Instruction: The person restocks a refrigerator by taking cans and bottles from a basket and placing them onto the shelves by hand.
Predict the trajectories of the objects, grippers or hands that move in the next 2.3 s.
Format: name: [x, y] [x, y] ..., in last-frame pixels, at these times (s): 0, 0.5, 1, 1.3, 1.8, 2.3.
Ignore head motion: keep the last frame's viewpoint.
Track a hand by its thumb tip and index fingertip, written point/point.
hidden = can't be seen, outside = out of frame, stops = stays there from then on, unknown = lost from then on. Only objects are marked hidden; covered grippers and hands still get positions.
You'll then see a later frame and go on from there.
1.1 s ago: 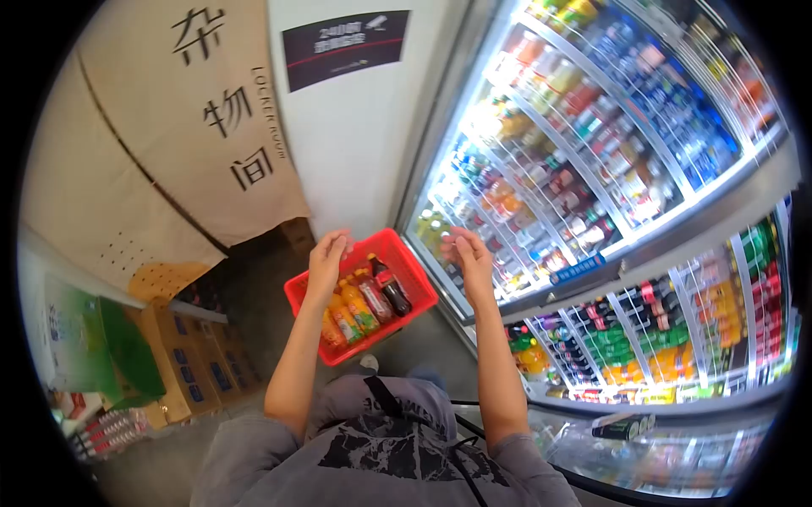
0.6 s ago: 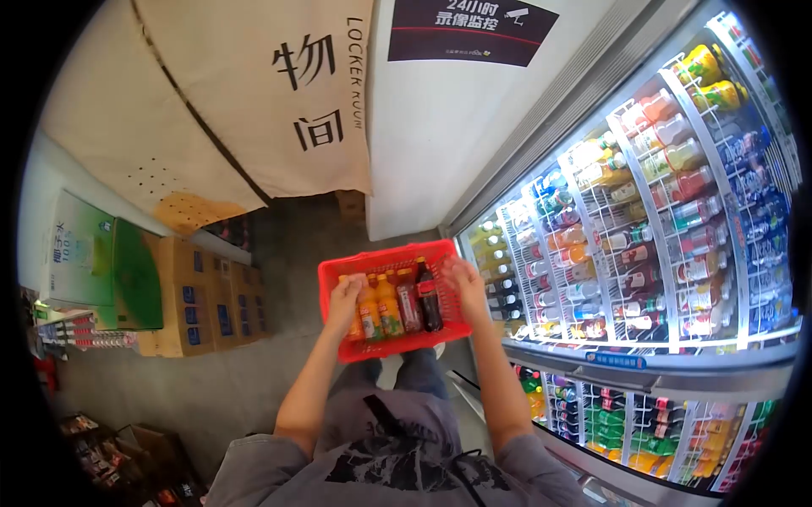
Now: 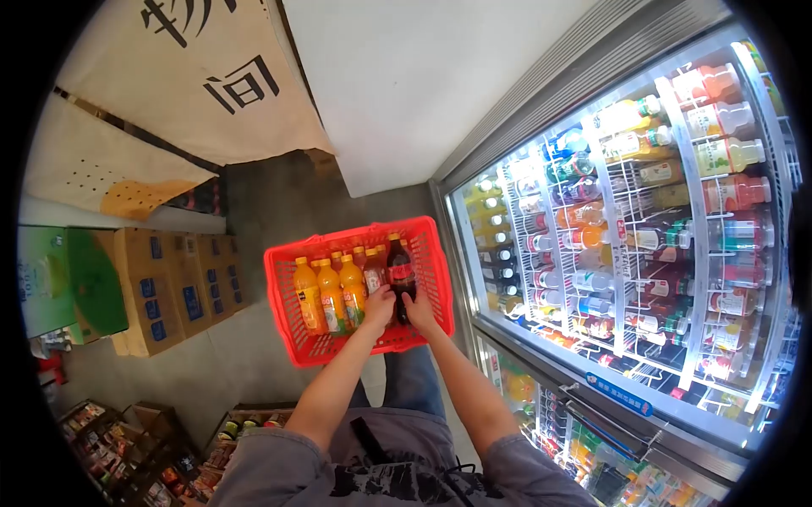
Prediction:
cola bottle with red label and yellow cap: [401, 275] [401, 278] [405, 302] [489, 354] [605, 466] [593, 487]
left hand: [394, 294]/[391, 286] [392, 301]/[392, 293] [407, 330]/[401, 300] [476, 389]/[480, 341] [579, 486]/[606, 449] [568, 505]/[595, 472]
right hand: [402, 294]/[413, 280] [394, 306]/[409, 299] [390, 341]/[413, 320] [465, 389]/[487, 362] [622, 486]/[632, 484] [635, 462]/[630, 461]

